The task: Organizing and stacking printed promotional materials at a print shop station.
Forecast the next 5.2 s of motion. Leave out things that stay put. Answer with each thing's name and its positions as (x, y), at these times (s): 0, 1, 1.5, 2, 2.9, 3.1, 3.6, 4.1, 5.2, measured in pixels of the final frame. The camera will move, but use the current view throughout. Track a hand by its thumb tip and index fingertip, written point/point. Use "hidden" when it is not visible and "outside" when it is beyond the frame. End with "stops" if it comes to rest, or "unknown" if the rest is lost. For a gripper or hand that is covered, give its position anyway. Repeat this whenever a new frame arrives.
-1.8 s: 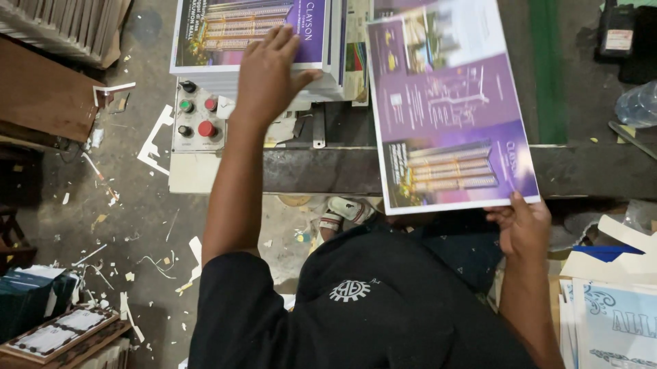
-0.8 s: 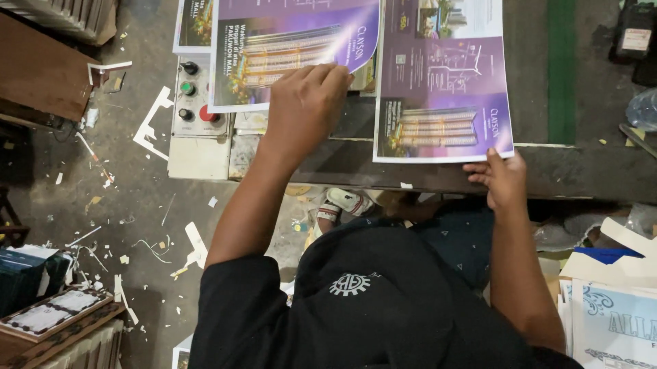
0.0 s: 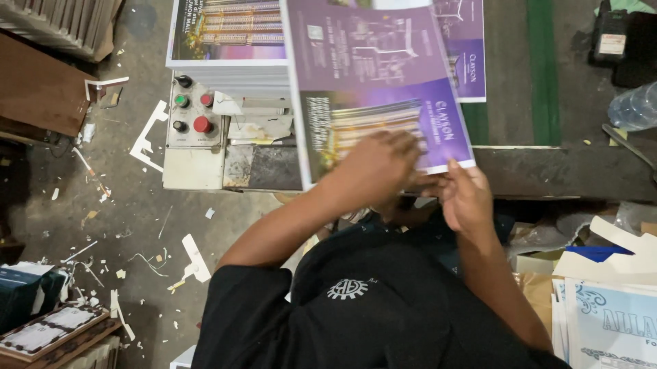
purple Clayson brochure sheet: (372, 62) (438, 113) (432, 12) (432, 12) (432, 12) (432, 12) hidden hidden hidden
purple Clayson brochure sheet: (228, 23) (234, 14) (285, 32) (358, 67) (454, 116) (448, 117) (429, 88) outside outside
purple Clayson brochure sheet: hidden hidden (206, 25) (206, 25) (251, 17) (246, 16) (250, 20) (248, 8) (454, 114)
left hand: (426, 184)/(413, 157) (278, 25)/(281, 27) (331, 72)/(326, 74) (432, 179)/(424, 170) (298, 60)/(293, 46) (284, 40)/(284, 36) (312, 75)/(284, 31) (284, 38)/(285, 44) (319, 72)/(280, 36)
right hand: (454, 160)/(436, 155) (493, 204)/(487, 199) (499, 167)/(505, 157) (448, 166)/(426, 152) (507, 204)/(501, 203) (497, 207)/(491, 205) (476, 168)/(470, 167) (491, 174)/(494, 163) (487, 203)/(482, 198)

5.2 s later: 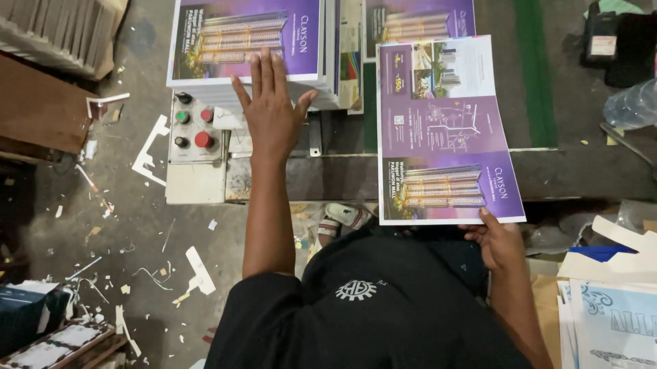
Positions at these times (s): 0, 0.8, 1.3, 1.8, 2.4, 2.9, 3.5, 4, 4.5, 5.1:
purple Clayson brochure sheet: (445, 127) (421, 100) (422, 48) (422, 48) (422, 48) (422, 48) hidden hidden hidden hidden
purple Clayson brochure sheet: (246, 26) (248, 28) (320, 63) (421, 79) (450, 123) (429, 107) (416, 55) stops
purple Clayson brochure sheet: hidden hidden (200, 40) (200, 40) (250, 30) (260, 39) (225, 25) (338, 58) (424, 97) (421, 117)
purple Clayson brochure sheet: hidden hidden hidden hidden hidden hidden (206, 23) (206, 23) (206, 23) (246, 61)
left hand: (313, 90)/(275, 57) (282, 74)/(282, 78) (399, 145)/(395, 135) (338, 112)/(335, 95) (300, 78)/(292, 65) (300, 74)/(298, 75) (250, 50)/(255, 55) (436, 178)/(431, 164) (313, 111)/(290, 82) (291, 101)/(289, 95)
right hand: (481, 211)/(476, 206) (472, 169)/(467, 171) (443, 170)/(436, 152) (487, 177)/(483, 168) (499, 206)/(492, 203) (469, 187)/(465, 184) (477, 174)/(475, 163) (444, 154)/(424, 149) (505, 181)/(502, 172) (492, 195)/(488, 189)

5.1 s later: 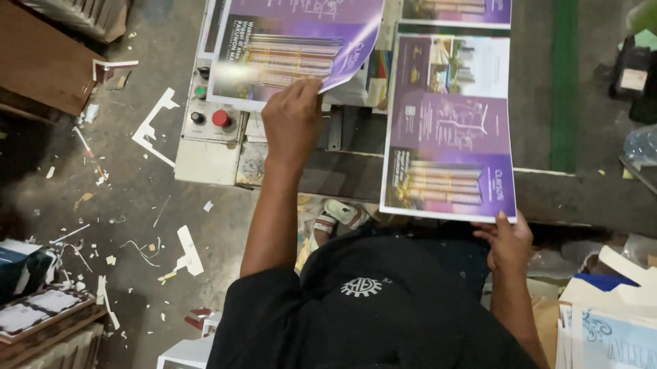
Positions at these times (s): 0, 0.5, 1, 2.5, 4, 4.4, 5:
purple Clayson brochure sheet: (450, 123) (453, 78) (453, 78) hidden hidden hidden hidden
purple Clayson brochure sheet: (296, 36) (301, 34) (410, 51) (449, 99) outside stops
purple Clayson brochure sheet: hidden hidden (265, 5) (281, 17) (491, 127) (507, 111) (490, 87)
left hand: (319, 89)/(318, 82) (315, 96)/(317, 85) (441, 179)/(445, 156) (301, 38)/(305, 36) unknown
right hand: (500, 211)/(496, 204) (505, 167)/(506, 161) (458, 171)/(448, 158) (477, 182)/(472, 181) (511, 205)/(506, 197) (513, 209)/(506, 202) (500, 192)/(495, 188)

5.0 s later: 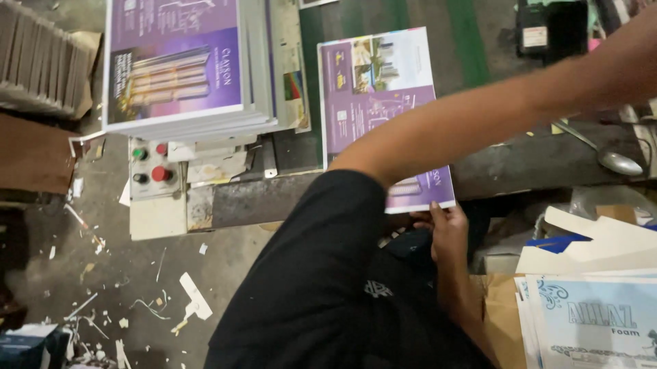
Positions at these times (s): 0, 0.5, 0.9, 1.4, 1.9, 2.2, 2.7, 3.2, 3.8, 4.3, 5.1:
purple Clayson brochure sheet: (382, 113) (361, 56) (310, 55) (310, 55) (310, 55) (310, 55) hidden hidden hidden hidden hidden
purple Clayson brochure sheet: (177, 41) (177, 41) (177, 41) (177, 41) (184, 86) (205, 92) (351, 65) (358, 32) outside hidden hidden
purple Clayson brochure sheet: hidden hidden hidden hidden hidden (101, 110) (101, 110) (154, 49) (197, 38) (349, 79) (342, 41)
purple Clayson brochure sheet: hidden hidden hidden hidden hidden hidden hidden hidden (96, 52) (96, 52) (129, 38)
right hand: (434, 202)/(431, 197) (421, 116)/(418, 115) (354, 169)/(361, 138) (385, 164)/(370, 131) (354, 195)/(364, 163) (325, 185)/(322, 161) (411, 141)/(409, 133) (398, 92)/(397, 87) (336, 124)/(325, 116) (432, 154)/(432, 147) (410, 108)/(408, 107)

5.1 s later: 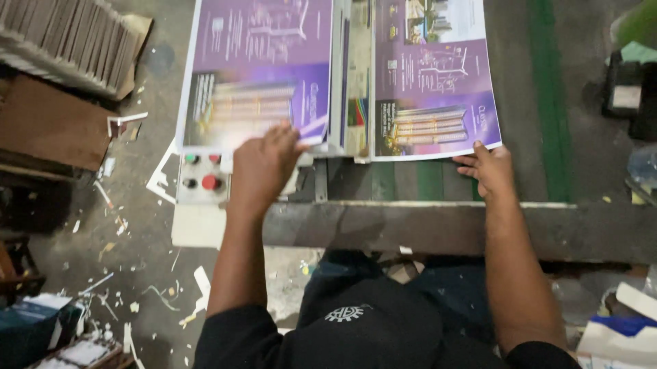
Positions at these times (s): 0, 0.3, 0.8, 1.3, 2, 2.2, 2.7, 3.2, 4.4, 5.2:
purple Clayson brochure sheet: (433, 70) (408, 44) (408, 44) (408, 44) hidden hidden hidden hidden hidden hidden
purple Clayson brochure sheet: (259, 51) (229, 19) (268, 74) (420, 143) (452, 159) (432, 124) (443, 74) (443, 74) hidden hidden
purple Clayson brochure sheet: hidden hidden (261, 104) (261, 104) (261, 104) (261, 104) (261, 104) (303, 70) (429, 75) (461, 42)
purple Clayson brochure sheet: hidden hidden hidden hidden hidden hidden hidden (212, 76) (273, 61) (362, 80)
left hand: (307, 145)/(294, 135) (286, 150)/(285, 138) (312, 129)/(309, 112) (380, 215)/(379, 208) (330, 276)/(326, 274) (320, 202)/(318, 196) (306, 137)/(281, 104) (326, 132)/(326, 124) (307, 139)/(299, 121) (411, 192)/(408, 172)
right hand: (478, 141)/(474, 139) (460, 158)/(462, 155) (374, 163)/(366, 146) (460, 169)/(457, 155) (465, 168)/(456, 165) (452, 137)/(445, 136) (449, 151)/(448, 142) (402, 169)/(391, 153) (463, 145)/(458, 143) (426, 170)/(416, 163)

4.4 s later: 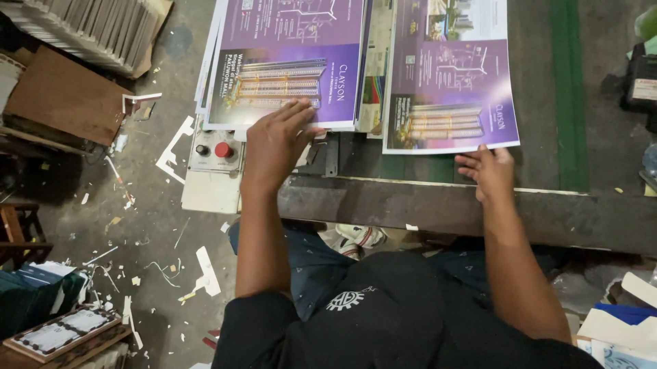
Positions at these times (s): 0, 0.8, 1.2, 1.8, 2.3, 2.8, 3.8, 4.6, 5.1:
purple Clayson brochure sheet: (452, 67) (503, 20) (503, 20) hidden hidden hidden hidden hidden hidden
purple Clayson brochure sheet: (289, 41) (396, 52) (459, 84) (464, 95) (477, 50) (477, 50) hidden hidden hidden
purple Clayson brochure sheet: hidden (256, 37) (256, 37) (300, 45) (292, 37) (390, 57) (457, 132) (494, 81) (494, 81)
purple Clayson brochure sheet: hidden hidden hidden hidden (331, 111) (331, 111) (295, 65) (353, 81) (421, 106)
left hand: (319, 129)/(312, 110) (428, 190)/(426, 168) (337, 139)/(314, 109) (321, 127)/(316, 118) (294, 117)/(298, 109) (434, 190)/(434, 165) (313, 142)/(308, 127) (403, 185)/(395, 168) (338, 146)/(327, 124)
right hand: (481, 145)/(476, 142) (443, 168)/(431, 160) (514, 190)/(513, 180) (493, 192)/(489, 189) (488, 176)/(491, 166) (453, 172)/(444, 159) (495, 225)/(491, 220) (442, 200)/(436, 184) (497, 205)/(491, 194)

